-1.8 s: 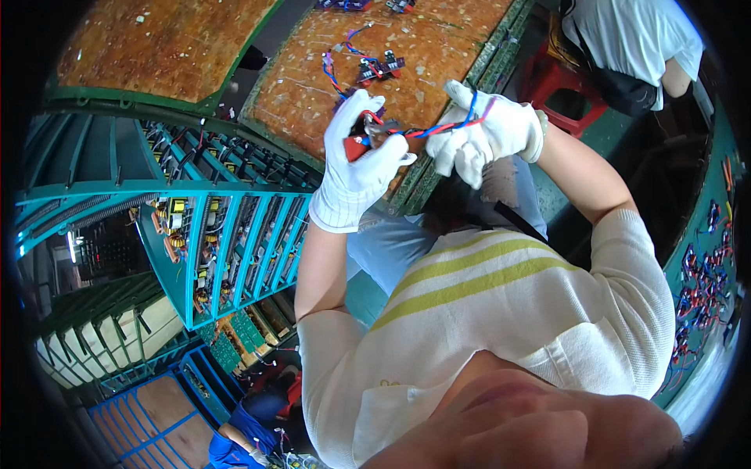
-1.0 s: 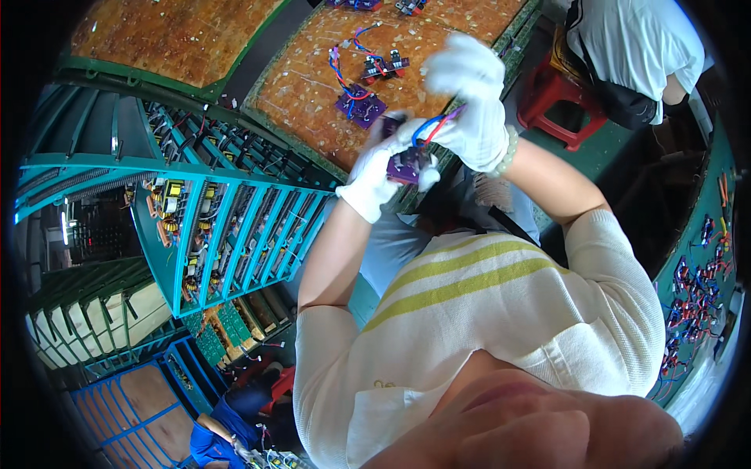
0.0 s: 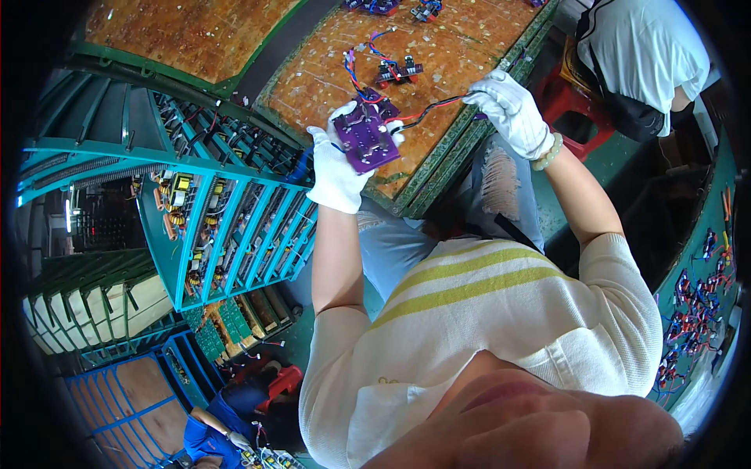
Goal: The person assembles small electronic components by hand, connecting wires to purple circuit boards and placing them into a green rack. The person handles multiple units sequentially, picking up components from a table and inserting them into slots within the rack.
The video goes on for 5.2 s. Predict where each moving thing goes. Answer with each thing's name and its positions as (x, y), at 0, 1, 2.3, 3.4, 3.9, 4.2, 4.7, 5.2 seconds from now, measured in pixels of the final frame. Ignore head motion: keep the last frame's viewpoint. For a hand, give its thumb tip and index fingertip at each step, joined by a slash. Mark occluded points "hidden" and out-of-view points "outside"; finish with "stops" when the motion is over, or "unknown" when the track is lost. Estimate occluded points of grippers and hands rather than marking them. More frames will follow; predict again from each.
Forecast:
purple circuit board with wires: (365, 137) (435, 195) (429, 136) (438, 136) (416, 122) (423, 113) (439, 119) (459, 129)
left hand: (310, 126)/(355, 101) (456, 166)/(449, 166) (400, 116)/(410, 105) (379, 116)/(406, 103) (363, 121)/(383, 106) (434, 122)/(428, 95) (429, 138)/(420, 93) (430, 147)/(445, 102)
right hand: (480, 104)/(473, 92) (454, 169)/(437, 82) (476, 49)/(479, 46) (471, 117)/(458, 108) (440, 150)/(448, 130) (457, 131)/(458, 124) (483, 117)/(467, 119) (484, 124)/(466, 92)

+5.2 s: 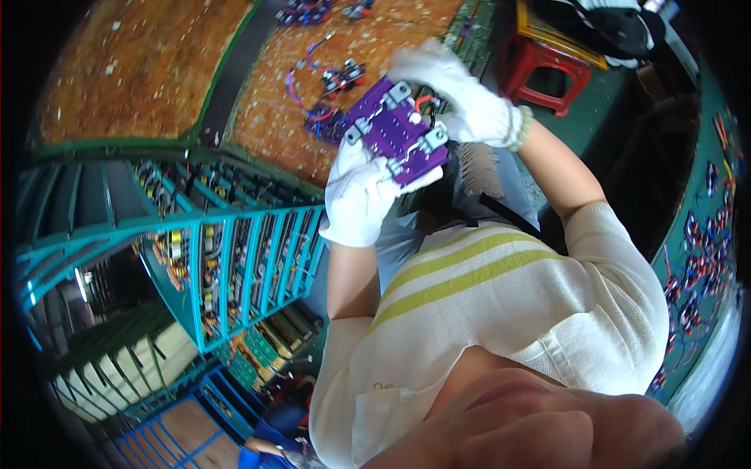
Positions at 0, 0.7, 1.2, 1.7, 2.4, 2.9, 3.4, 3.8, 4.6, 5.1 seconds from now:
purple circuit board with wires: (398, 131) (677, 97) (713, 158) (714, 156) hidden hidden hidden hidden hidden hidden
purple circuit board with wires: (326, 123) (326, 123) (326, 123) (326, 123) (328, 119) (326, 118) (373, 176) (410, 172) (374, 130) (398, 168)
left hand: (370, 159)/(381, 105) (385, 122)/(420, 121) (395, 121)/(422, 121) (411, 119)/(440, 118) (351, 120)/(300, 110) (351, 125)/(330, 113) (363, 172)/(370, 161) (406, 159)/(420, 157) (300, 115)/(339, 111) (337, 128)/(372, 146)
right hand: (432, 114)/(403, 87) (694, 120)/(685, 109) (719, 161)/(718, 165) (717, 176)/(728, 188) outside (327, 90)/(348, 115) (400, 126)/(380, 122) (355, 115)/(328, 87) (408, 83)/(401, 80) (412, 69)/(396, 75)

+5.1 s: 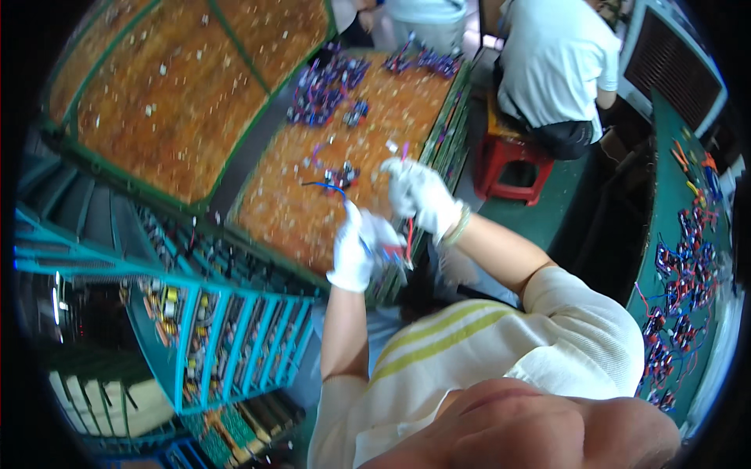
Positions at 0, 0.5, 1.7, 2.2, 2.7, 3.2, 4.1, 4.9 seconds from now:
purple circuit board with wires: (391, 250) (413, 237) (417, 248) (392, 210) (408, 207) (407, 220) (384, 212) (392, 206)
left hand: (345, 213)/(372, 229) (415, 236)/(420, 228) (403, 215)/(416, 232) (360, 200)/(392, 190) (385, 227)/(367, 217) (374, 210)/(381, 199) (354, 208)/(357, 197) (375, 225)/(374, 206)
right hand: (405, 169)/(393, 174) (385, 189)/(385, 163) (395, 180)/(383, 159) (411, 200)/(415, 178) (415, 190)/(413, 180) (419, 190)/(410, 187) (407, 214)/(412, 204) (434, 208)/(414, 203)

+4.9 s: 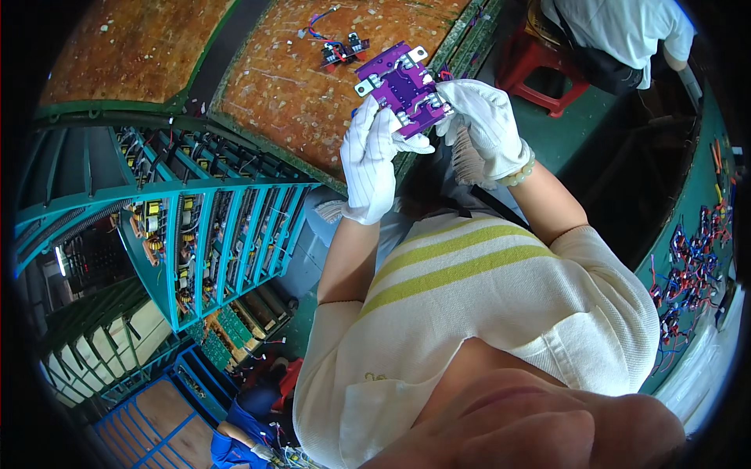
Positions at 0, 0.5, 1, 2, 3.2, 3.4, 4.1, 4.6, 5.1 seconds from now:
purple circuit board with wires: (404, 91) (405, 93) (392, 119) (699, 161) hidden hidden hidden hidden hidden
purple circuit board with wires: (344, 52) (344, 52) (344, 52) (344, 52) (370, 94) (358, 131) (384, 104) (417, 141) (340, 131)
left hand: (379, 115)/(378, 90) (382, 118)/(381, 95) (402, 145)/(379, 124) (363, 97)/(388, 96) (358, 97)/(358, 84) (352, 131)/(350, 123) (387, 105)/(390, 100) (416, 96)/(435, 107) (322, 109)/(318, 107)
right hand: (462, 102)/(433, 91) (457, 83)/(434, 93) (408, 170)/(400, 98) (711, 167)/(709, 165) (400, 62)/(390, 88) (395, 111)/(364, 134) (432, 149)/(421, 152) (437, 54)/(440, 28) (435, 120)/(406, 111)

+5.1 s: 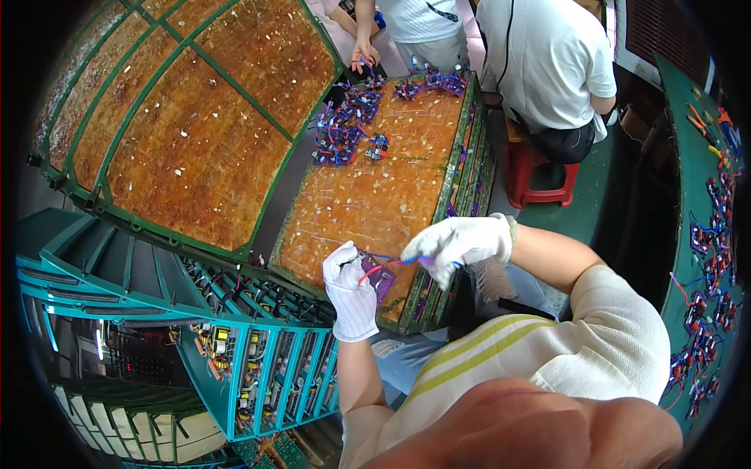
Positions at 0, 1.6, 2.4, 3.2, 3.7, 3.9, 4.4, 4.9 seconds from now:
purple circuit board with wires: (373, 279) (361, 270) (398, 261) (411, 277) (412, 285) (418, 285) (419, 254) (420, 248)
left hand: (359, 265)/(356, 264) (303, 286)/(323, 294) (402, 257)/(395, 244) (408, 263)/(400, 256) (424, 271)/(419, 258) (338, 264)/(364, 273) (358, 252)/(384, 249) (418, 261)/(391, 266)
right hand: (432, 259)/(413, 257) (422, 245)/(435, 259) (415, 245)/(392, 241) (435, 267)/(421, 256) (425, 276)/(409, 268) (425, 260)/(403, 229) (417, 255)/(414, 233) (430, 235)/(419, 224)

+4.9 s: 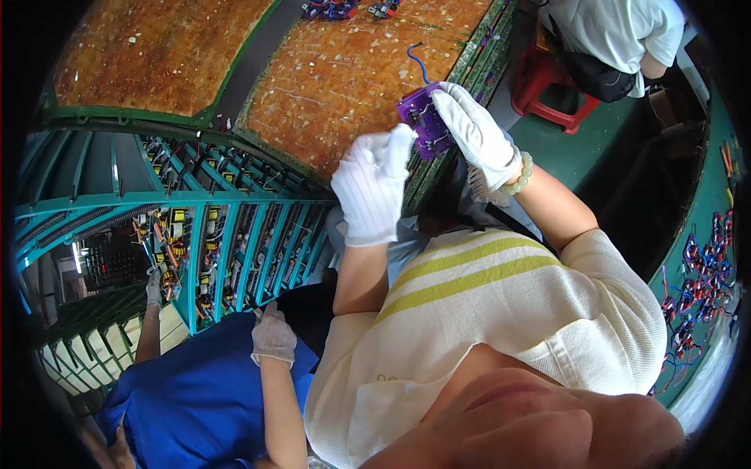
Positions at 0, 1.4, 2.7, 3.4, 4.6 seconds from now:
purple circuit board with wires: (427, 122) (412, 114) (426, 113) (429, 140) (673, 101)
left hand: (417, 137)/(380, 137) (370, 112)/(372, 102) (399, 129)/(400, 112) (408, 160)/(404, 132) (432, 151)/(406, 120)
right hand: (442, 109)/(428, 94) (438, 119)/(433, 102) (473, 105)/(456, 90) (449, 157)/(427, 109) (694, 115)/(679, 110)

